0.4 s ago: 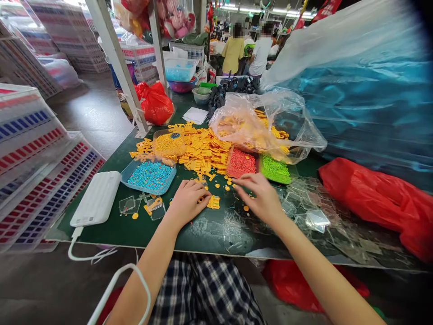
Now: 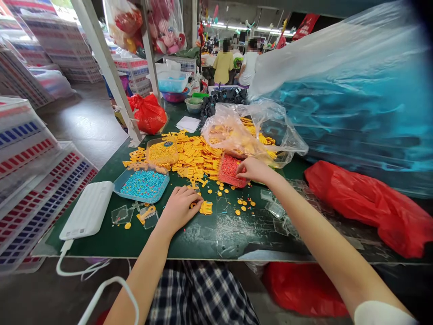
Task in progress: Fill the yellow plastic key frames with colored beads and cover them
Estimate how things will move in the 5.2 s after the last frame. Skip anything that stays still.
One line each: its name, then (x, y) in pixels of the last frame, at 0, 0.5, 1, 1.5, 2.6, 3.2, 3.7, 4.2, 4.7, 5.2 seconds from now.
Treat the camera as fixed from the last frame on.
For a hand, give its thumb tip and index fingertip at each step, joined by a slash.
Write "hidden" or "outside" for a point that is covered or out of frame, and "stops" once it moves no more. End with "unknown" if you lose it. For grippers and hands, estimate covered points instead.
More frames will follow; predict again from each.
clear square plastic cover: hidden hidden hidden hidden hidden hidden hidden (294, 220) (297, 220) (254, 219)
left hand: (202, 200)/(201, 203) (202, 201)/(201, 203) (201, 201)/(201, 203) (204, 205)/(206, 203) (205, 199)/(208, 196) (233, 174)/(231, 175) (234, 176)/(231, 177) (239, 170)/(232, 171) (211, 208)/(206, 210) (211, 212)/(206, 214)
right hand: (239, 176)/(238, 178) (236, 176)/(238, 179) (221, 189)/(224, 192) (205, 213)/(206, 214) (215, 213)/(209, 209) (297, 253)/(288, 238) (310, 247)/(307, 232) (291, 220)/(297, 215) (287, 211)/(288, 214) (253, 214)/(248, 208)

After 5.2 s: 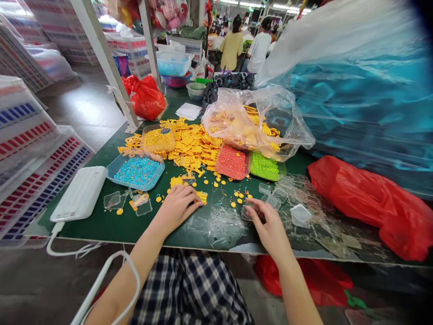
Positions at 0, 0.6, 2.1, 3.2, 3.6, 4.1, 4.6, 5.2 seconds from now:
clear square plastic cover: (248, 212) (242, 220) (201, 196) stops
left hand: (204, 203)/(200, 204) (205, 203)/(201, 201) (196, 201)/(201, 191) (196, 201)/(192, 200) (195, 199)/(194, 203) stops
right hand: (248, 207)/(244, 201) (235, 224)/(238, 211) (203, 202)/(205, 193) (199, 202)/(207, 198) stops

